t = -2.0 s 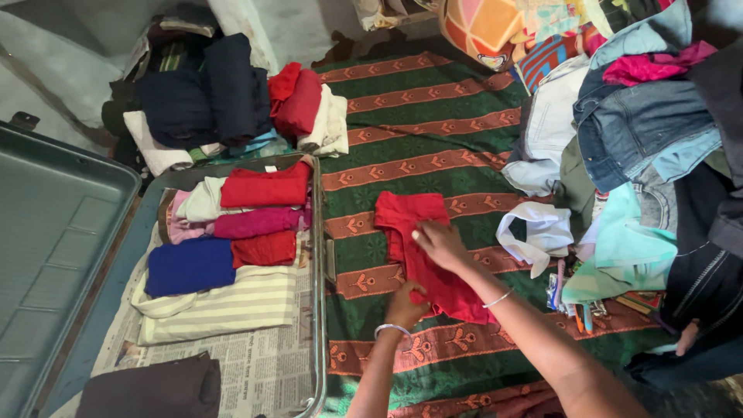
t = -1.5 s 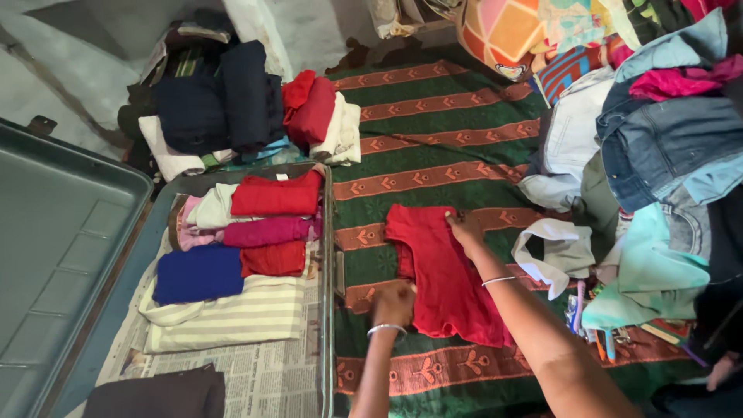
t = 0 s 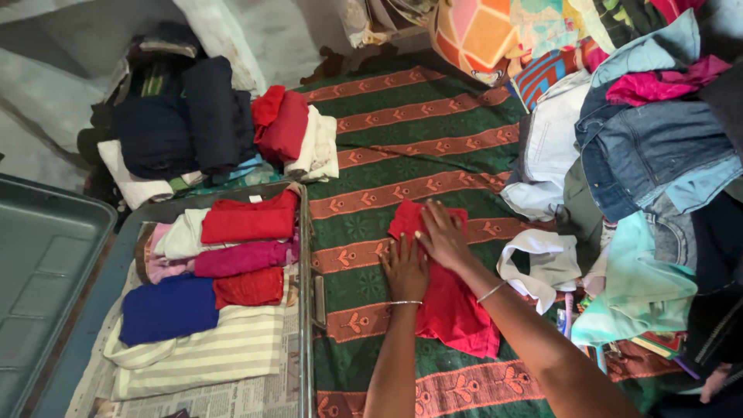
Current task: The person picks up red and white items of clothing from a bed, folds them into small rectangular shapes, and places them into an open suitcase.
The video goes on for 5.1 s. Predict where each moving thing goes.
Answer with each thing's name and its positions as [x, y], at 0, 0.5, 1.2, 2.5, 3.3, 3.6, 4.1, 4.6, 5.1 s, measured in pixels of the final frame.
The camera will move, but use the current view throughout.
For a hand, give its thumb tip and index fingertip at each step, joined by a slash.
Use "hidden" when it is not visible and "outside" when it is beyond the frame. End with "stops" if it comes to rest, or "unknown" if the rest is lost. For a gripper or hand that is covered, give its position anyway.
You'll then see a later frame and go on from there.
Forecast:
small red garment: [448, 281] [444, 285] [438, 278] [440, 280] [432, 256] stops
left hand: [425, 259]/[413, 238] [425, 259]/[410, 236] [413, 254]/[403, 235] [433, 356]/[443, 320] [417, 301]/[407, 288] [414, 299]/[394, 282] [428, 302]/[406, 288] [418, 305]/[416, 295] [419, 304]/[417, 296]
right hand: [419, 234]/[425, 209] [407, 233]/[410, 209] [443, 242]/[463, 220] [468, 301]/[482, 286] [471, 274]/[467, 263] [459, 276]/[462, 255] [463, 268]/[473, 257] [458, 271]/[458, 260] [429, 311]/[433, 265]

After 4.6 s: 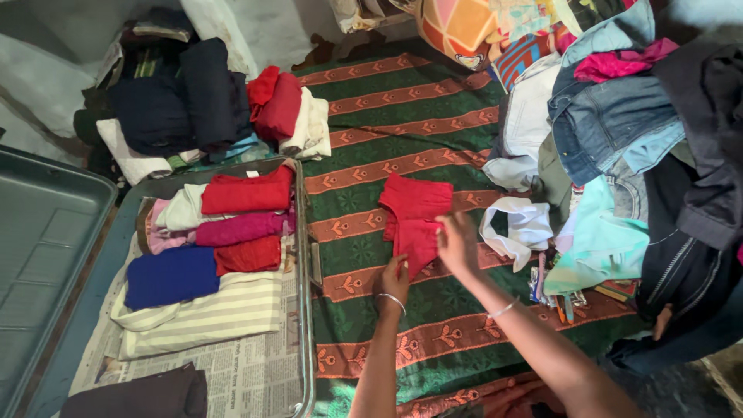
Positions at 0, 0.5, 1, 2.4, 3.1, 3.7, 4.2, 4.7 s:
small red garment: [416, 217] [417, 216] [418, 215] [417, 234] stops
left hand: [405, 263]/[404, 256] [407, 263]/[405, 257] [410, 254]/[406, 247] [422, 258]/[401, 243] [417, 257]/[398, 242] [413, 261]/[398, 245] [414, 261]/[415, 254] [429, 276]/[427, 255]
right hand: [441, 232]/[440, 221] [415, 269]/[419, 228] [416, 277]/[408, 235] [434, 242]/[443, 236] [428, 262]/[416, 239] [452, 269]/[449, 257] [446, 264]/[446, 257] [443, 278]/[443, 253]

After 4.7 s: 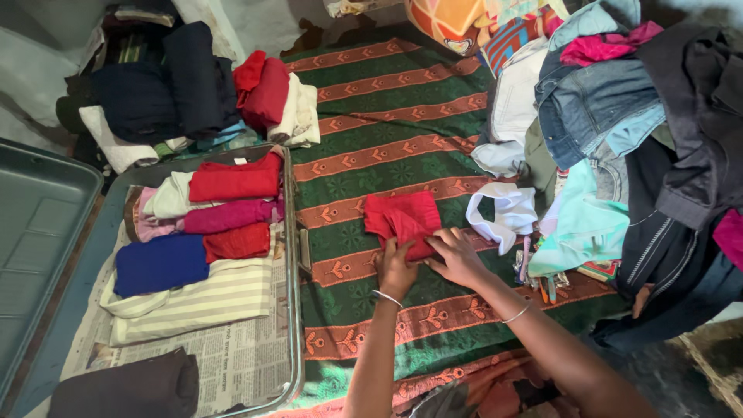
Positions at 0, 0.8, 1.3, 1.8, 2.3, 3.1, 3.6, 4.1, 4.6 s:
small red garment: [403, 221] [403, 221] [407, 229] [406, 230] [406, 228] [406, 224] [408, 233] [415, 234] [417, 241]
left hand: [415, 262]/[413, 241] [411, 257]/[407, 248] [406, 248]/[393, 243] [398, 244]/[384, 239] [397, 241]/[383, 234] [414, 247]/[401, 232] [417, 253]/[403, 242] [411, 237]/[393, 227] [402, 233]/[387, 236]
right hand: [427, 263]/[428, 239] [439, 250]/[431, 239] [438, 244]/[444, 233] [438, 233]/[444, 226] [436, 245]/[430, 238] [426, 250]/[423, 238] [430, 245]/[430, 234] [437, 233]/[443, 218] [444, 231]/[450, 220]

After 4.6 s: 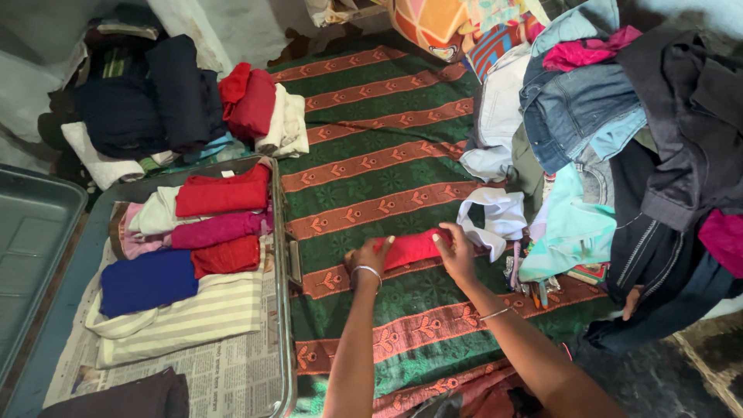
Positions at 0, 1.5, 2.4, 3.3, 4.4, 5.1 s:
small red garment: [407, 248] [405, 251] [409, 240] [403, 244] [290, 212] [218, 213]
left hand: [393, 241]/[378, 244] [390, 248]/[372, 253] [367, 248]/[363, 242] [380, 238]/[377, 232] [262, 205]/[258, 201] [189, 220]/[184, 219]
right hand: [434, 237]/[440, 226] [434, 243]/[433, 233] [436, 241]/[439, 234] [429, 246]/[434, 236] [331, 204]/[325, 203] [244, 207]/[242, 191]

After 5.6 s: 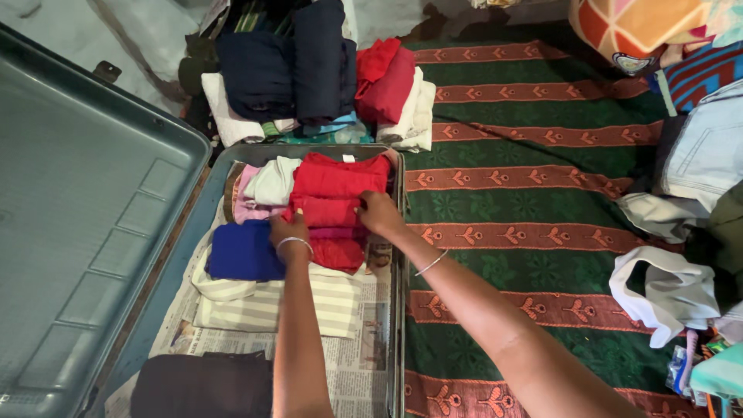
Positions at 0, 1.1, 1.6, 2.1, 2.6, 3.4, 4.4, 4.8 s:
white sock: [629, 297] [629, 297] [629, 297] [629, 297] [629, 297] [653, 299] [570, 267] [585, 269]
white sock: [683, 291] [683, 291] [683, 291] [683, 291] [683, 291] [705, 302] [514, 274] [514, 274]
left hand: [299, 211]/[285, 214] [349, 210]/[335, 206] [348, 210]/[332, 200] [361, 205]/[337, 183] [483, 248]/[468, 229] [495, 308]/[493, 296] [496, 309]/[498, 300] [503, 311]/[503, 302]
right hand: [355, 209]/[358, 200] [364, 203]/[362, 197] [369, 201]/[366, 192] [440, 216]/[439, 206] [514, 263]/[517, 250] [652, 330]/[692, 316] [601, 301]/[597, 298] [626, 308]/[617, 298]

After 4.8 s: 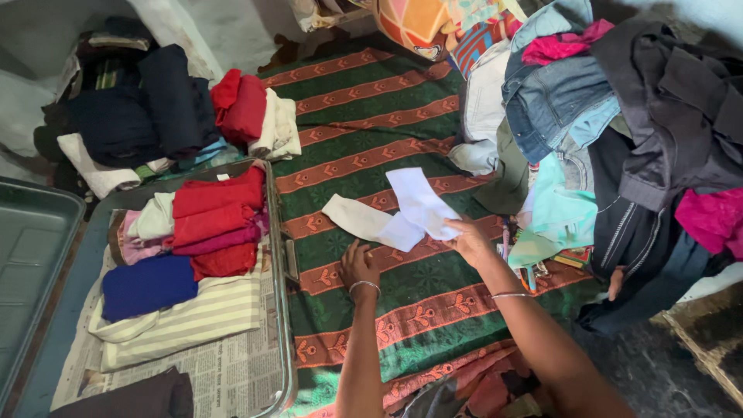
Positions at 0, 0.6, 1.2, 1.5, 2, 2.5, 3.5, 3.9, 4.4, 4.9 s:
white sock: [420, 203] [446, 190] [394, 148] [428, 243] [427, 243] [404, 214] [404, 238] stops
white sock: [371, 223] [382, 224] [401, 238] [390, 233] [390, 233] [390, 233] [390, 233] [390, 233] hidden hidden
left hand: [368, 254]/[367, 246] [421, 246]/[423, 236] [369, 238]/[384, 234] [347, 240]/[367, 228] [381, 242]/[364, 230] [384, 213]/[374, 200] [368, 206]/[358, 195] [385, 236]/[384, 223] [392, 242]/[392, 224] [358, 232]/[337, 216]
right hand: [448, 221]/[443, 217] [471, 195]/[464, 175] [419, 170]/[409, 125] [439, 241]/[433, 222] [434, 237]/[439, 220] [425, 216]/[427, 204] [425, 237]/[425, 238] [434, 238]/[445, 226] [429, 254]/[431, 247] [431, 268]/[429, 231]

